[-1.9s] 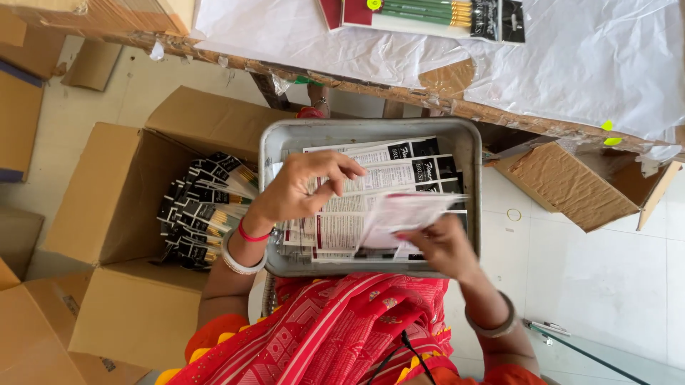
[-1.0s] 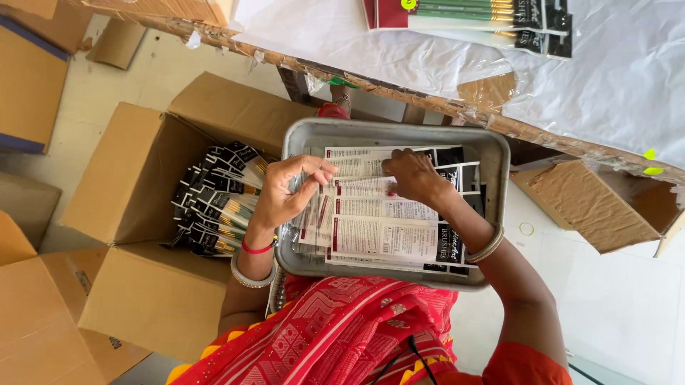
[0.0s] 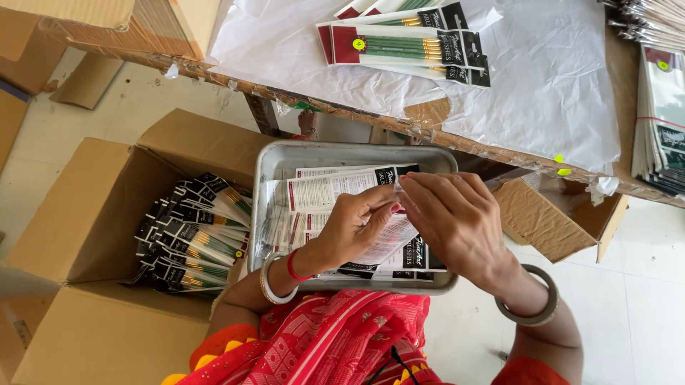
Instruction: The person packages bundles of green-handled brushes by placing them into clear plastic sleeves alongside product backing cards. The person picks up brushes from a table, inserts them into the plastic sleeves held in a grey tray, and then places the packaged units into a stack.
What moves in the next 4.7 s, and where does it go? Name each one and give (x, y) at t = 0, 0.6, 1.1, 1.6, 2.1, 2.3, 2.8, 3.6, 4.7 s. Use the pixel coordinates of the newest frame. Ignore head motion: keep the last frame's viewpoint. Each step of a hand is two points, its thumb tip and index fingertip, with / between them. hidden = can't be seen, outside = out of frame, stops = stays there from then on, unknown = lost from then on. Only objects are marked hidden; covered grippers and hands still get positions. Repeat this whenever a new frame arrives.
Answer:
packet of green brushes: (387, 233) (389, 231) (375, 239) (374, 235) (487, 202) (425, 77) (411, 58) stops
packet of green brushes: (348, 187) (348, 187) (348, 187) (348, 187) (348, 187) (348, 187) (357, 187) (377, 231) (374, 240)
left hand: (393, 206)/(405, 190) (385, 206)/(400, 190) (367, 205)/(371, 198) (362, 212)/(365, 201) (305, 181)/(310, 183) (286, 182)/(295, 184) (270, 190)/(277, 190) (377, 200)/(387, 194) (374, 210)/(386, 193)
right hand: (407, 206)/(407, 186) (512, 203)/(506, 194) (423, 208)/(422, 208) (415, 214)/(413, 209) (449, 188)/(455, 175) (440, 104)/(435, 90) (360, 192)/(358, 171) (401, 240)/(425, 208) (419, 220)/(420, 209)

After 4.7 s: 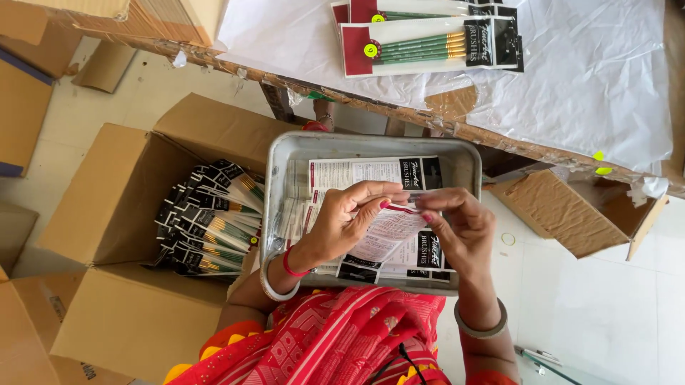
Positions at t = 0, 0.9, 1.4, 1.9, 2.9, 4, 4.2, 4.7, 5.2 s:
packet of green brushes: (383, 235) (376, 231) (452, 65) (444, 58) stops
packet of green brushes: (375, 173) (375, 173) (375, 173) (369, 177) (391, 237) (378, 241) (378, 243) (378, 235) (462, 94)
left hand: (385, 204)/(397, 187) (362, 201)/(362, 192) (307, 185)/(310, 188) (297, 186)/(301, 188) (401, 207)/(410, 192) (378, 211)/(379, 203) (368, 216)/(378, 214) (369, 205)/(370, 196) (313, 193)/(320, 198)
right hand: (431, 214)/(433, 203) (427, 207)/(430, 196) (434, 104)/(444, 73) (370, 186)/(371, 165) (413, 211)/(414, 190) (426, 212)/(426, 211) (429, 219)/(427, 220) (433, 207)/(433, 207) (483, 118)/(499, 74)

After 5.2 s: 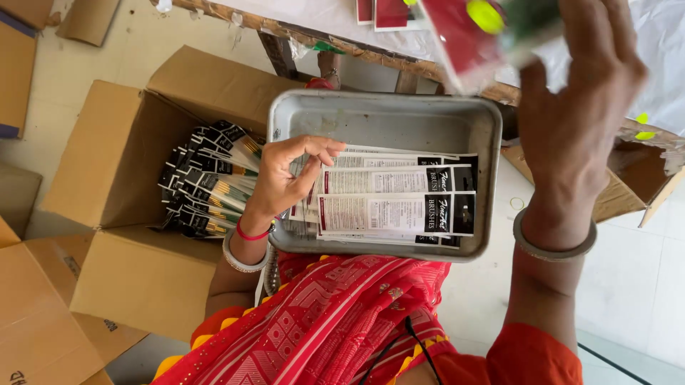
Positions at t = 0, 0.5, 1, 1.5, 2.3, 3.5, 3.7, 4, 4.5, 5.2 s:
packet of green brushes: (514, 27) outside outside stops
packet of green brushes: (396, 180) (393, 187) (399, 191) (403, 213) (416, 198) (421, 207) (607, 107) outside stops
packet of green brushes: hidden hidden hidden hidden hidden (380, 189) (380, 189) (390, 186) (404, 181) (441, 240)
left hand: (317, 156)/(326, 161) (305, 162)/(314, 165) (377, 180)/(390, 151) (416, 172)/(427, 155) (408, 173)/(421, 148) (339, 149)/(348, 144) (320, 142)/(326, 142) (309, 151)/(314, 151) (290, 154)/(299, 121) (435, 185)/(449, 164)
right hand: (529, 64)/(559, 2) (394, 223)/(398, 197) (403, 216)/(408, 208) (433, 174)/(435, 153) (476, 187)/(481, 164) (431, 215)/(429, 212) (570, 71)/(585, 46) (396, 195)/(393, 164) (414, 210)/(419, 192) (450, 186)/(452, 159)

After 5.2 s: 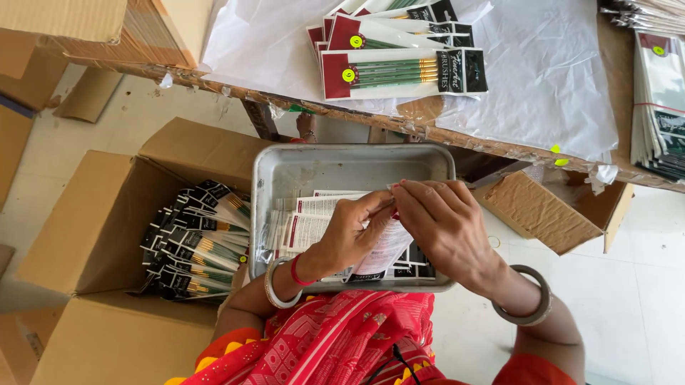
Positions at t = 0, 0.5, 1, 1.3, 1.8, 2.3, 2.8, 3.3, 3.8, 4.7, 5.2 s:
packet of green brushes: (383, 241) (372, 238) (368, 241) (369, 240) (365, 230) (415, 79) stops
packet of green brushes: hidden hidden hidden hidden hidden (357, 235) (354, 243) (371, 233) (368, 234) (368, 241) (368, 242)
left hand: (394, 212)/(403, 194) (375, 218)/(384, 194) (367, 215)/(368, 209) (354, 222)/(364, 219) (338, 215)/(342, 216) (293, 204)/(297, 210) (293, 211)/(296, 214) (359, 217)/(365, 193) (386, 205)/(398, 189) (364, 214)/(366, 206) (351, 227)/(360, 222)
right hand: (405, 210)/(400, 187) (502, 202)/(496, 196) (414, 214)/(417, 212) (417, 220)/(413, 221) (390, 225)/(399, 200) (399, 148)/(407, 121) (361, 258)/(363, 229) (366, 262)/(365, 253) (391, 203)/(387, 182) (407, 213)/(408, 209) (410, 230)/(402, 225)

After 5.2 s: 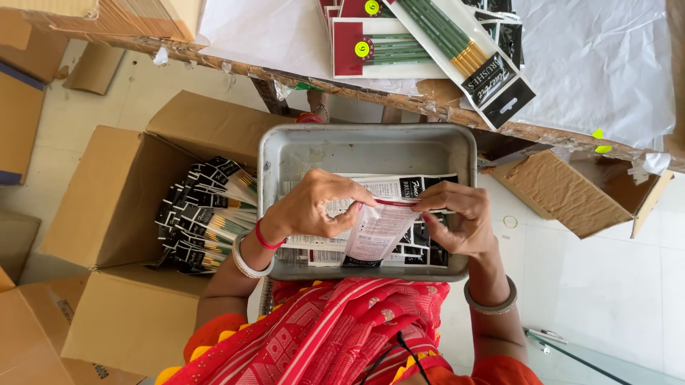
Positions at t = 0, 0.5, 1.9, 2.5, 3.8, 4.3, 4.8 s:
packet of green brushes: (380, 230) (420, 217) (426, 14) hidden (427, 14) stops
packet of green brushes: hidden (388, 188) (388, 188) (388, 182) (399, 194) (390, 214) (417, 200)
left hand: (362, 211)/(372, 206) (322, 193)/(325, 198) (306, 180)/(309, 181) (322, 191)/(324, 170) (385, 172)/(390, 166) (402, 177)/(416, 154) (411, 200)/(430, 179)
right hand: (426, 216)/(418, 211) (429, 223)/(426, 210) (400, 53)/outside (392, 208)/(390, 177) (392, 221)/(397, 200) (410, 171)/(410, 144) (472, 197)/(478, 184)

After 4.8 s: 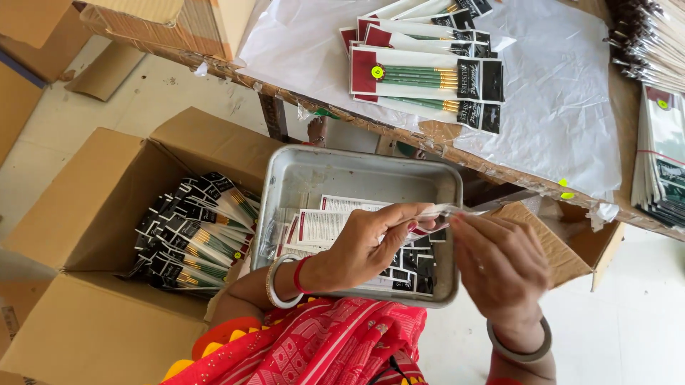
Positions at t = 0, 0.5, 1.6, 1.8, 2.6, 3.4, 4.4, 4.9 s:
packet of green brushes: (412, 227) (394, 241) (386, 245) (389, 243) (379, 237) (453, 45) stops
packet of green brushes: (326, 227) (326, 227) (326, 227) (326, 227) (326, 227) (364, 226) (395, 233) (402, 232)
left hand: (409, 225)/(427, 207) (423, 270)/(449, 240) (386, 208)/(390, 204) (380, 206)/(390, 205) (352, 205)/(358, 205) (294, 201)/(303, 206) (391, 204)/(401, 199) (400, 218)/(413, 204)
right hand: (463, 226)/(470, 213) (528, 239)/(531, 233) (428, 217)/(428, 213) (431, 215)/(432, 213) (385, 245)/(388, 227) (367, 241)/(368, 211) (393, 245)/(409, 225) (410, 207)/(411, 192)

